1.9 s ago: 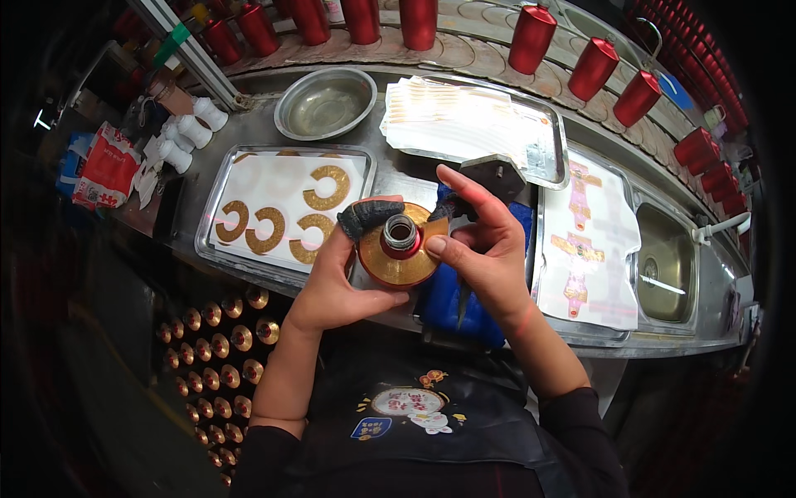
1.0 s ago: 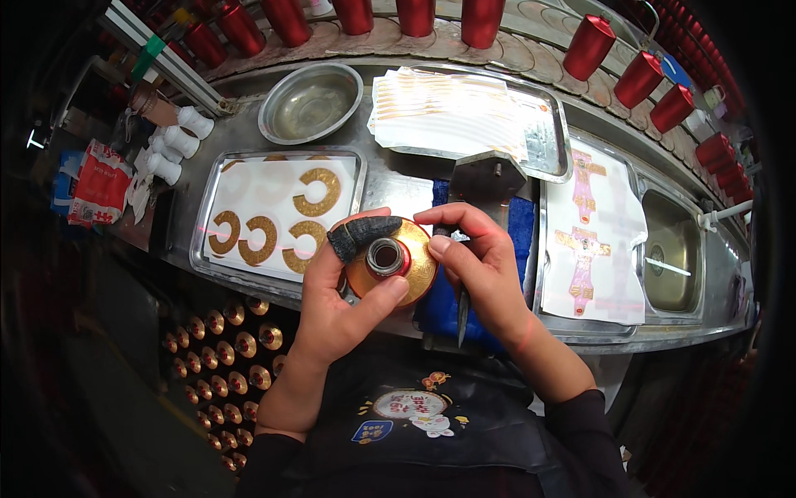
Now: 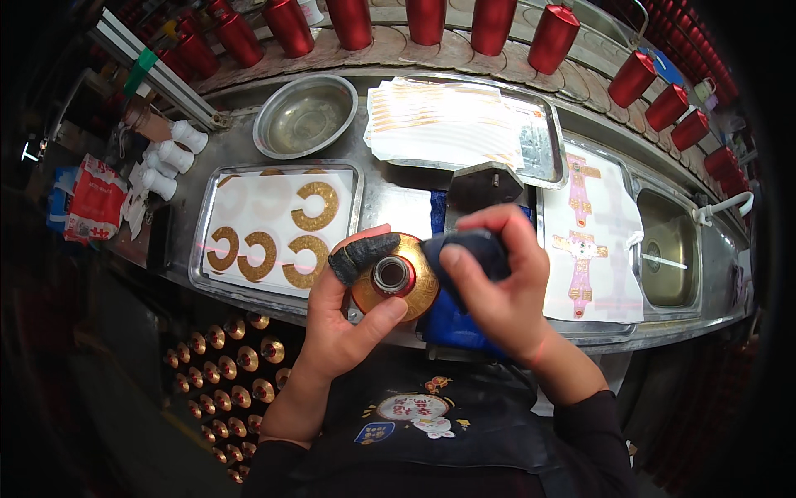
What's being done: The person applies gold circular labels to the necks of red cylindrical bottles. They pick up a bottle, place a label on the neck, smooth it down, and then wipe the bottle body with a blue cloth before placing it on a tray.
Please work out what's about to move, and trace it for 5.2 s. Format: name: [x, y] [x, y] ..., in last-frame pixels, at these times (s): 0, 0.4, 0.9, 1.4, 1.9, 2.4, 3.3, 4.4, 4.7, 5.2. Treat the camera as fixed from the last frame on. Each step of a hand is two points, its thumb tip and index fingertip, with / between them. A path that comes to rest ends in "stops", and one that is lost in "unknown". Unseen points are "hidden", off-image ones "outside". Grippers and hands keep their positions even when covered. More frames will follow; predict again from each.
gold ring label: [405, 289] [404, 292] [385, 294] [413, 287] [396, 288] [406, 281] [405, 273] [390, 303] [396, 299] [398, 299]
dark blue scraper: [463, 258] [448, 241] [433, 288] [419, 324] [422, 306] [417, 305] [413, 298] [440, 224] [460, 288] [404, 225]
left hand: [400, 304]/[383, 234] [400, 310]/[380, 232] [412, 330]/[396, 238] [439, 306]/[391, 249] [429, 309]/[362, 235] [439, 316]/[400, 241] [435, 298]/[385, 237] [408, 334]/[389, 249] [433, 333]/[385, 252] [417, 341]/[390, 232]
right hand: [445, 246]/[463, 223] [435, 246]/[441, 211] [451, 322]/[443, 323] [434, 351]/[419, 342] [440, 319]/[423, 315] [430, 321]/[415, 320] [421, 323]/[411, 312] [426, 225]/[432, 204] [443, 293]/[453, 266] [383, 244]/[384, 213]

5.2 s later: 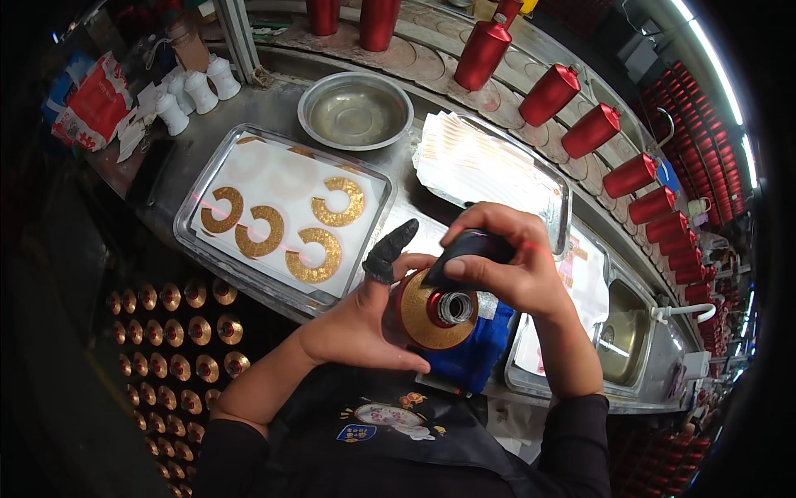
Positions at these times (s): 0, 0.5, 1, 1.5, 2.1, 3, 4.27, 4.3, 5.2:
red bottle: [432, 310] [432, 307] [441, 295] [438, 278] [489, 316] stops
gold ring label: [430, 321] [429, 318] [439, 298] [439, 265] [511, 259] [506, 263] hidden hidden hidden
dark blue scraper: [465, 258] [482, 260] [454, 357] [496, 345] hidden hidden [484, 432] [484, 433] [489, 423]
left hand: [428, 363]/[434, 258] [437, 353]/[434, 262] [466, 326]/[411, 267] [448, 320]/[430, 232] [518, 314]/[464, 271] [381, 139]/[367, 132] [440, 379]/[439, 360] [442, 379]/[441, 358] [445, 370]/[460, 312]
right hand: [443, 268]/[447, 241] [467, 256]/[472, 237] [451, 375]/[451, 375] [491, 351]/[501, 322] [493, 345]/[508, 303] [513, 337]/[535, 299] [477, 395]/[482, 399] [477, 395]/[482, 400] [487, 381]/[490, 386]

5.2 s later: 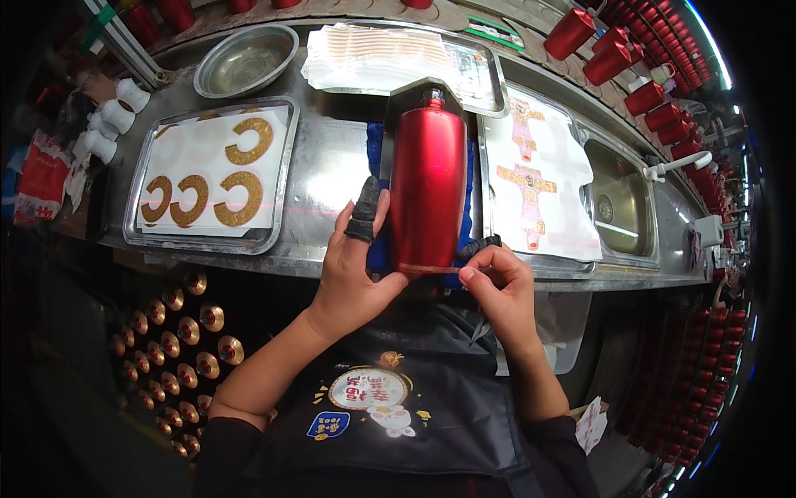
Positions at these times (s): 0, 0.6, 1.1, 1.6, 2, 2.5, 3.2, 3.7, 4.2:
left hand: [405, 273]/[388, 195] [405, 262]/[376, 190] [411, 266]/[375, 192] [390, 251]/[368, 189] [408, 263]/[373, 192] [409, 265]/[377, 193] [383, 297]/[391, 274] [391, 294]/[397, 276] [419, 272]/[428, 225]

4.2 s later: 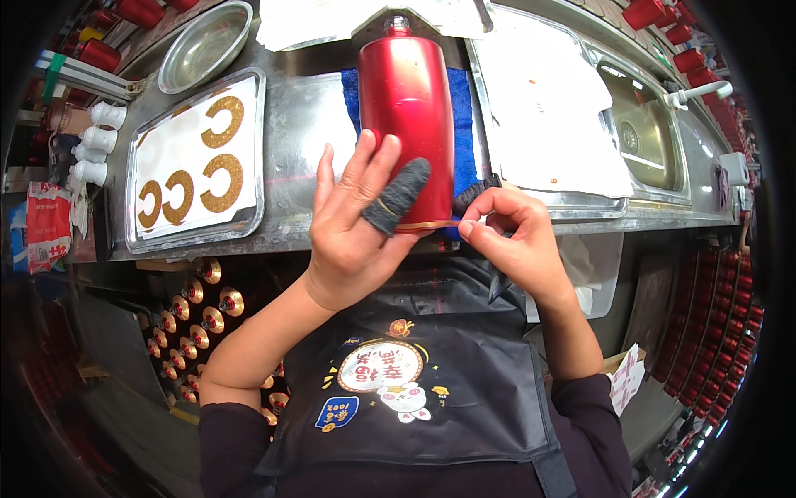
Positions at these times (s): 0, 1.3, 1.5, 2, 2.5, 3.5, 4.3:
dark blue scraper: [498, 281] [512, 279] [524, 288] [514, 274] [519, 292] [515, 269] [522, 297]
thin gold strip label: [430, 224] [426, 228] [431, 232] [427, 224] [426, 233] [447, 224] [428, 233]
left hand: [421, 227]/[419, 171] [401, 247]/[388, 192] [383, 259]/[377, 229] [409, 246]/[419, 232] [387, 257]/[372, 206] [392, 246]/[414, 226] [381, 260]/[378, 228]
right hand: [463, 225]/[470, 228] [472, 239]/[480, 236] [489, 238]/[497, 239] [475, 220]/[484, 223] [483, 242]/[489, 242] [482, 219]/[488, 222] [484, 242]/[493, 240]

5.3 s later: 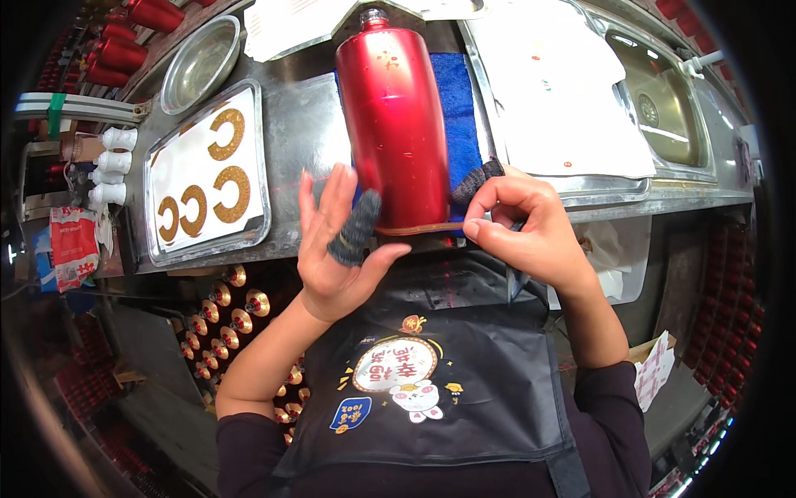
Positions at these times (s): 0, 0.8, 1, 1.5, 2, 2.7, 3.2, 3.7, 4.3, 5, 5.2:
red bottle: [394, 128] [391, 127] [392, 127] [395, 126] [393, 126] [396, 125] [392, 124] [390, 126] [385, 128] [375, 120] [380, 123]
dark blue scraper: [515, 280] [501, 279] [507, 284] [515, 277] [500, 277] hidden hidden hidden hidden [465, 284] hidden
thin gold strip label: [420, 229] [416, 229] [418, 230] [436, 226] [417, 228] [429, 226] [431, 224] [416, 229] [426, 226] [416, 228] [413, 228]
left hand: [396, 243]/[375, 194] [417, 228]/[398, 170] [394, 250]/[376, 205] [388, 245]/[403, 226] [420, 232]/[395, 169] [397, 258]/[390, 224] [396, 256]/[388, 219] [385, 263]/[382, 234] [380, 256]/[385, 232] [400, 245]/[409, 229] [406, 234]/[424, 197]
right hand: [471, 230]/[479, 229] [462, 229]/[468, 228] [461, 235]/[470, 232] [472, 224]/[482, 224] [463, 223]/[473, 220] [405, 228]/[456, 174] [419, 222]/[455, 176] [394, 232]/[449, 165] [420, 228]/[447, 176] [462, 220]/[451, 187] [476, 234]/[464, 208]

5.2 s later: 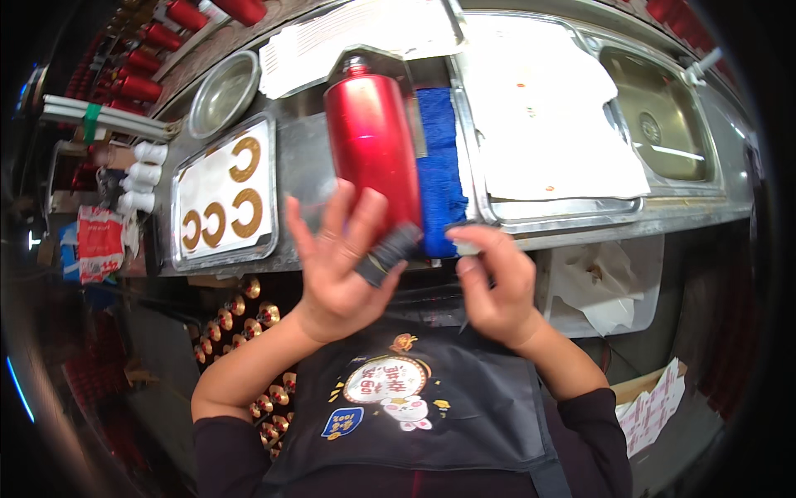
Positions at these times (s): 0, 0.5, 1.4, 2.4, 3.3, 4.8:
red bottle: [374, 156] [386, 159] [387, 155] [394, 165] [378, 151] [378, 151]
dark blue scraper: hidden hidden hidden [627, 132] [601, 165] hidden
pink and gold cross-shaped label: hidden [517, 53] [517, 53] [574, 73] [418, 203] [379, 150]
left hand: [398, 256]/[412, 223] [408, 247]/[370, 186] [402, 246]/[380, 187] [423, 261]/[398, 199] [313, 251]/[343, 151] [396, 232]/[384, 151]
right hand: [462, 258]/[448, 232] [451, 282]/[438, 255] [433, 258]/[420, 235] [610, 89]/[625, 98] [449, 95]/[471, 81] [420, 229]/[400, 137]

